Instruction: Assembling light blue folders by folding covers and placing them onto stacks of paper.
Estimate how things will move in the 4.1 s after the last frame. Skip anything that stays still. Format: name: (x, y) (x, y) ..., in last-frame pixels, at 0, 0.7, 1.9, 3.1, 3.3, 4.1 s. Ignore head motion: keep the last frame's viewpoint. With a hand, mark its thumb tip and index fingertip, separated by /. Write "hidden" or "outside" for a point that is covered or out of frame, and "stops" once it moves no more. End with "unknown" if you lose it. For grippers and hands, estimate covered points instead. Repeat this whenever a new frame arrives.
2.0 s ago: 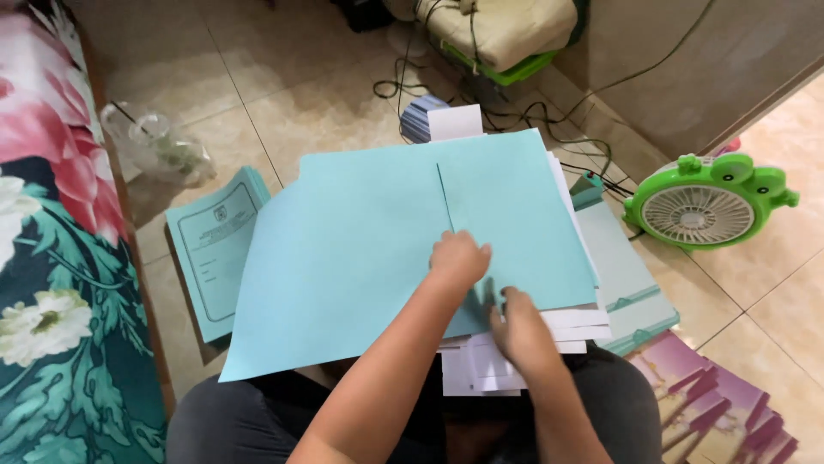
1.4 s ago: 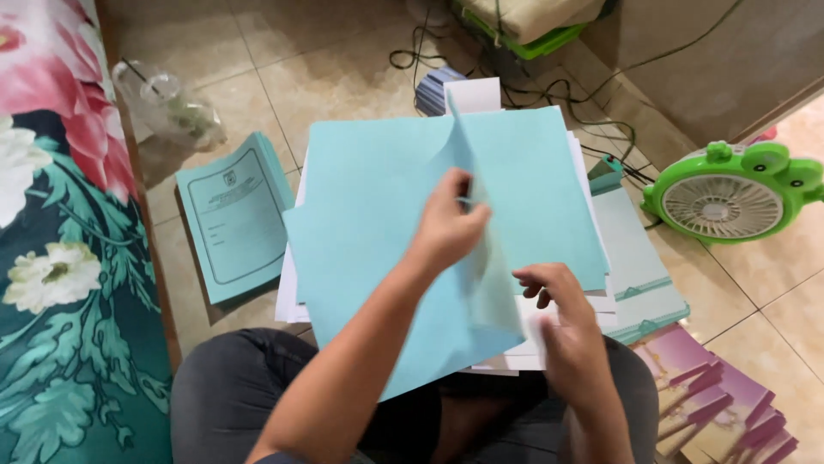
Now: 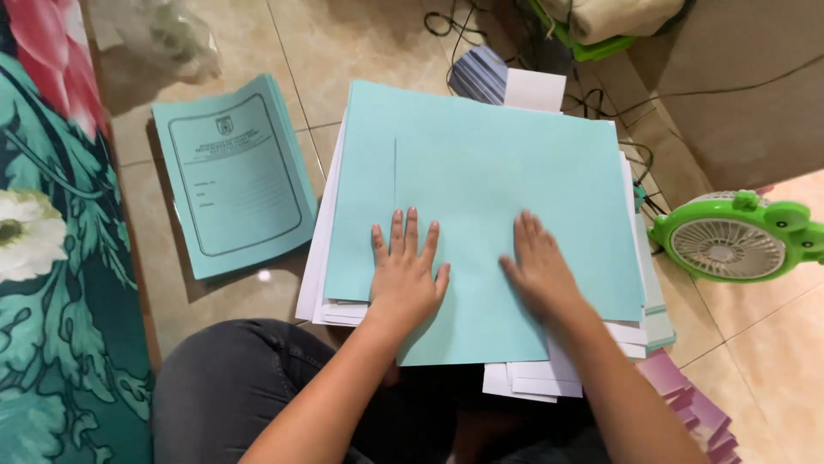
light blue folder cover: (470, 249) (470, 248) (495, 191) (241, 173) (239, 167) (252, 185)
left hand: (445, 266)/(432, 226) (444, 265)/(430, 223) (393, 328)/(387, 309) (213, 235)/(180, 231) (217, 230)/(187, 226) (474, 310)/(480, 277)
right hand: (498, 256)/(516, 219) (515, 345)/(535, 302) (486, 293)/(467, 276) (315, 189)/(323, 170) (285, 202)/(315, 182) (686, 320)/(693, 314)

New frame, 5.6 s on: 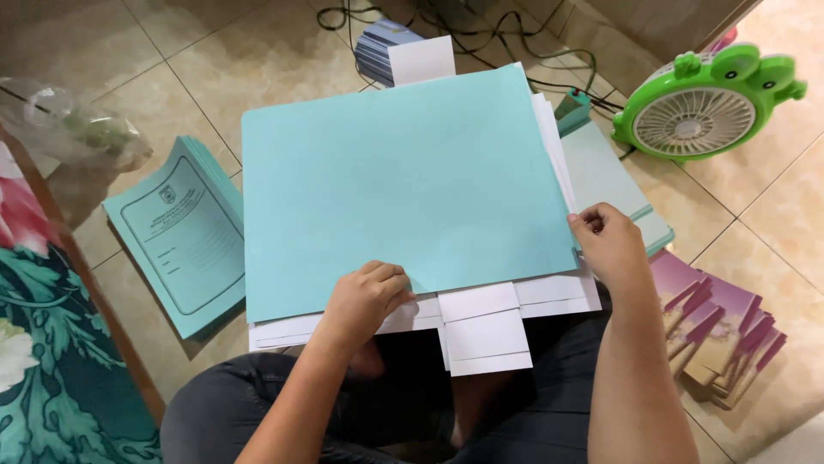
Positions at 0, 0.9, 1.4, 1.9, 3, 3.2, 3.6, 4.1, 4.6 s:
light blue folder cover: (402, 196) (368, 221) (347, 223) (342, 214) (329, 215) (335, 216) (366, 220) (401, 224) (379, 245)
left hand: (412, 290)/(406, 285) (429, 286)/(418, 275) (475, 205)/(469, 177) (468, 201)/(459, 166) (467, 198)/(448, 160) (470, 200)/(454, 167) (493, 187)/(476, 173) (399, 226)/(399, 228) (334, 269)/(297, 233)
right hand: (575, 221)/(579, 225) (522, 247)/(522, 217) (488, 257)/(492, 214) (486, 241)/(478, 207) (490, 295)/(501, 253) (484, 244)/(507, 232) (512, 256)/(514, 233) (549, 272)/(523, 262) (431, 303)/(441, 257)

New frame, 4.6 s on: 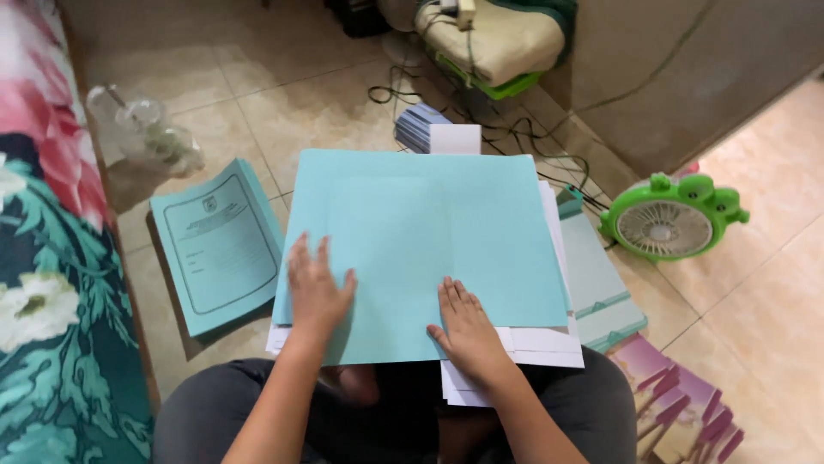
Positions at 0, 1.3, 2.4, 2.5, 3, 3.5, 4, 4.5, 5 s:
light blue folder cover: (389, 268) (390, 258) (272, 164) (223, 178) (220, 228) (212, 229) stops
light blue folder cover: (502, 238) (502, 238) (502, 238) (502, 238) (502, 238) (502, 238) (502, 238) (502, 238) (410, 240)
left hand: (351, 276)/(328, 239) (407, 339)/(401, 284) (206, 254)/(194, 235) (159, 271)/(142, 255) (188, 286)/(186, 286) (195, 293)/(190, 292) (207, 253)/(185, 245) (482, 322)/(482, 283) (485, 314)/(487, 315)
right hand: (428, 322)/(442, 286) (447, 330)/(456, 294) (348, 223)/(362, 190) (301, 215)/(307, 182) (282, 234)/(286, 212) (268, 235)/(282, 218) (281, 193)/(275, 172) (576, 285)/(574, 283) (574, 290)/(573, 292)

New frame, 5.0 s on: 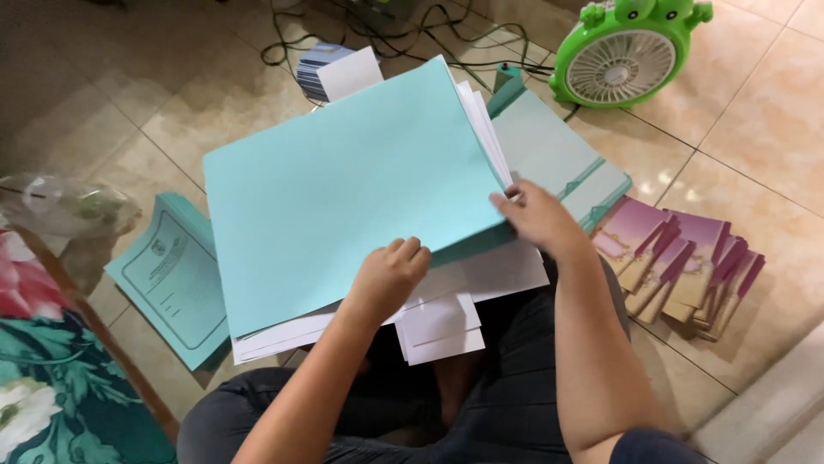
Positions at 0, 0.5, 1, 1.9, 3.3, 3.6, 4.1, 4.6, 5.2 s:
light blue folder cover: (358, 200) (327, 222) (326, 220) (335, 218) (314, 222) (313, 220) (358, 213) (378, 224) (410, 212)
left hand: (419, 260)/(420, 261) (408, 256)/(399, 258) (403, 213)/(402, 180) (396, 201)/(394, 172) (397, 198)/(389, 178) (385, 195)/(382, 178) (373, 166)/(376, 159) (288, 236)/(269, 220) (349, 250)/(341, 222)
right hand: (501, 198)/(509, 197) (461, 249)/(451, 213) (426, 245)/(412, 217) (430, 270)/(424, 224) (421, 223)/(451, 196) (412, 231)/(429, 203) (419, 220)/(408, 205) (415, 248)/(428, 203) (383, 182)/(387, 148)

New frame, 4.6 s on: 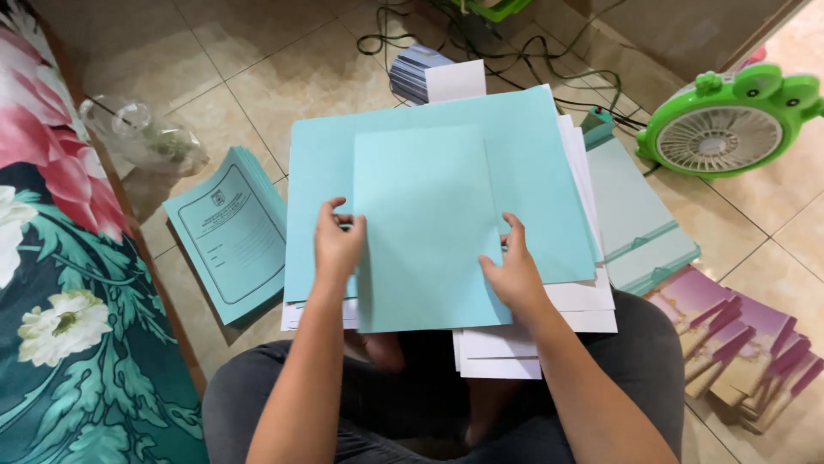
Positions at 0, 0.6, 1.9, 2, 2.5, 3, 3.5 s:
light blue folder cover: (427, 228) (424, 217) (419, 211) (411, 207) (347, 185) (227, 241) (231, 223)
left hand: (361, 221)/(346, 201) (416, 248)/(410, 218) (466, 319)/(448, 263) (454, 309)/(435, 255) (340, 276)/(359, 274) (184, 279)/(179, 272) (213, 270)/(210, 267)
right hand: (482, 260)/(504, 219) (457, 189)/(467, 157) (491, 250)/(496, 223) (481, 238)/(480, 211) (433, 251)/(441, 230) (286, 214)/(271, 189) (294, 217)/(285, 194)

